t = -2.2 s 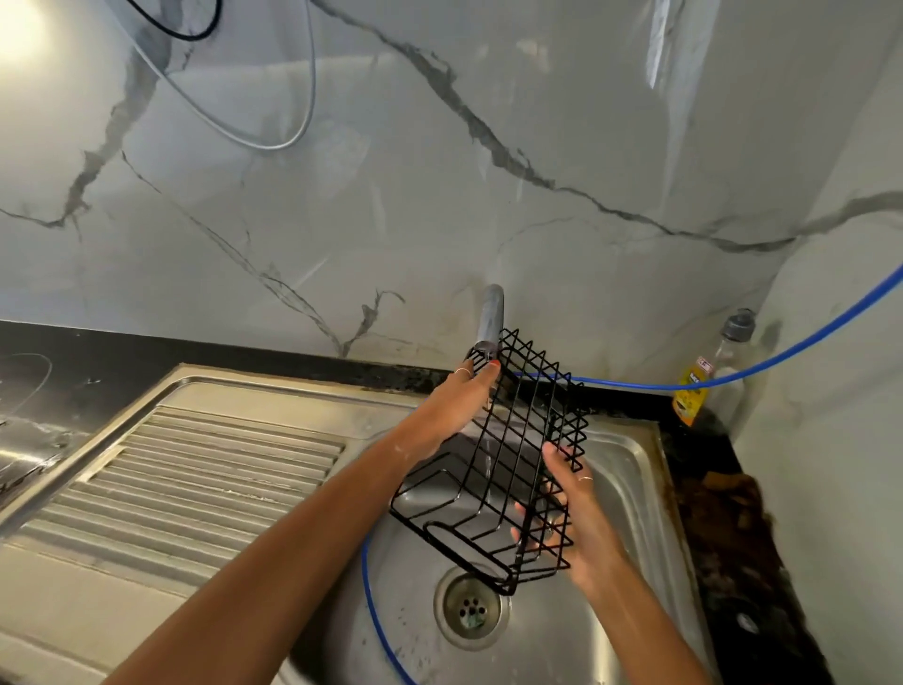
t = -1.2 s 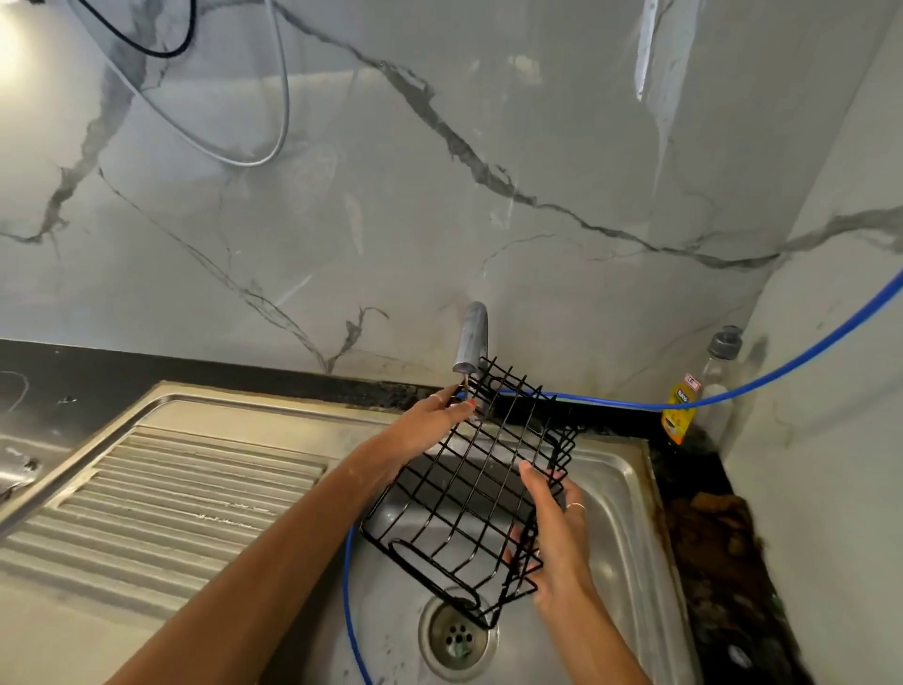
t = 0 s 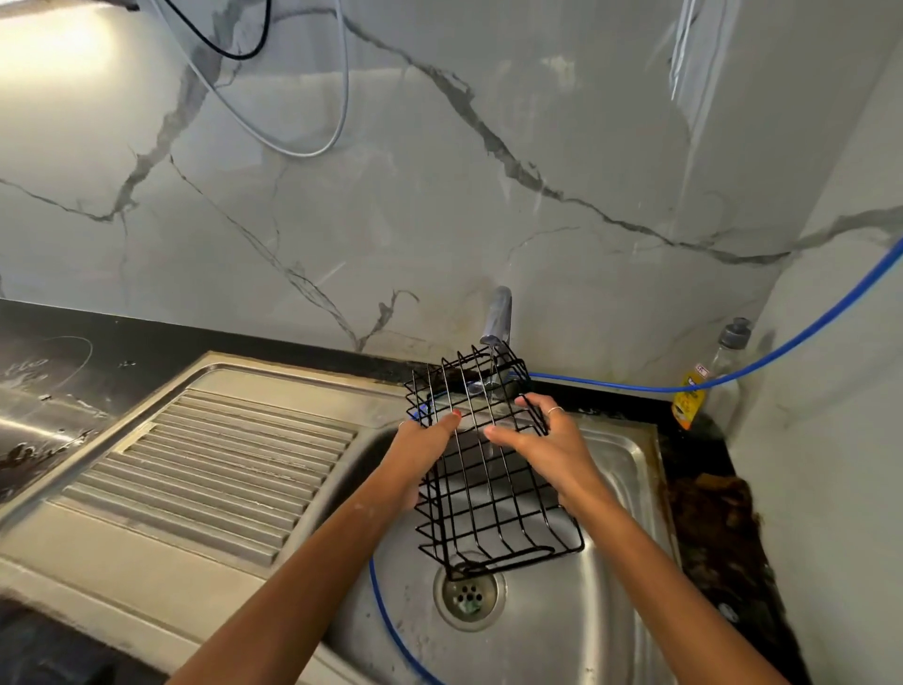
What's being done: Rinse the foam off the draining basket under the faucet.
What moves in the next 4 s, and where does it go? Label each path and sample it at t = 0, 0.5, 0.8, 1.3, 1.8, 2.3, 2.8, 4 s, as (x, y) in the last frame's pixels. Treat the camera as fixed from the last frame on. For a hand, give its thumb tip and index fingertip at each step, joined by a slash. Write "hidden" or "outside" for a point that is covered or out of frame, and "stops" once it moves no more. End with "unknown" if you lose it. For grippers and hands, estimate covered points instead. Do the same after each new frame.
black wire draining basket: (491, 463) (484, 465) (496, 460) (486, 446) (517, 462) (488, 473) (486, 461) (507, 472)
left hand: (462, 406)/(426, 421) (460, 421)/(427, 429) (474, 413)/(432, 410) (477, 393)/(428, 389) (479, 359)/(468, 405) (454, 428)/(453, 449) (415, 417)/(447, 439) (424, 420)/(465, 444)
right hand: (485, 426)/(512, 394) (492, 424)/(510, 398) (516, 413)/(532, 396) (487, 390)/(505, 373) (449, 450)/(463, 397) (449, 516)/(424, 470) (455, 368)/(460, 392) (469, 365)/(466, 393)

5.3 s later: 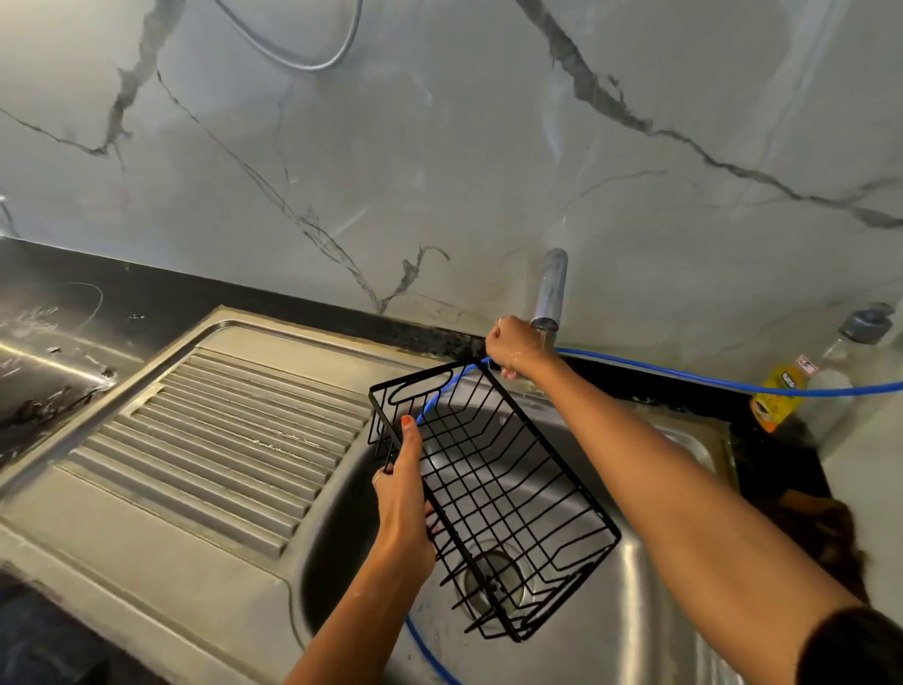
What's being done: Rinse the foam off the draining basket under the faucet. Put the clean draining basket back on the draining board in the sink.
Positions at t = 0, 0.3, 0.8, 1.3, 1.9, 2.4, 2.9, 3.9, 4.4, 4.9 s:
black wire draining basket: (490, 494) (493, 509) (523, 505) (539, 504) (523, 497) (482, 501) (431, 507) (197, 437) (201, 444) (199, 446)
chrome faucet handle: (516, 363) (519, 376) hidden hidden (536, 364) stops
left hand: (411, 416)/(411, 441) (411, 429)/(406, 453) (443, 425)/(430, 453) (476, 405)/(444, 454) (495, 414)/(435, 453) (362, 467)/(394, 511) (367, 457)/(392, 509) (136, 382)/(198, 396) (165, 400)/(196, 409) (174, 374)/(186, 356)
right hand: (494, 341)/(491, 351) (494, 364)/(494, 374) (527, 342)/(521, 350) (525, 372)/(521, 384) (484, 494)/(493, 484) (544, 468)/(526, 478) (518, 501)/(490, 513) (240, 418)/(284, 411) (239, 422)/(281, 413) (266, 428)/(292, 399)

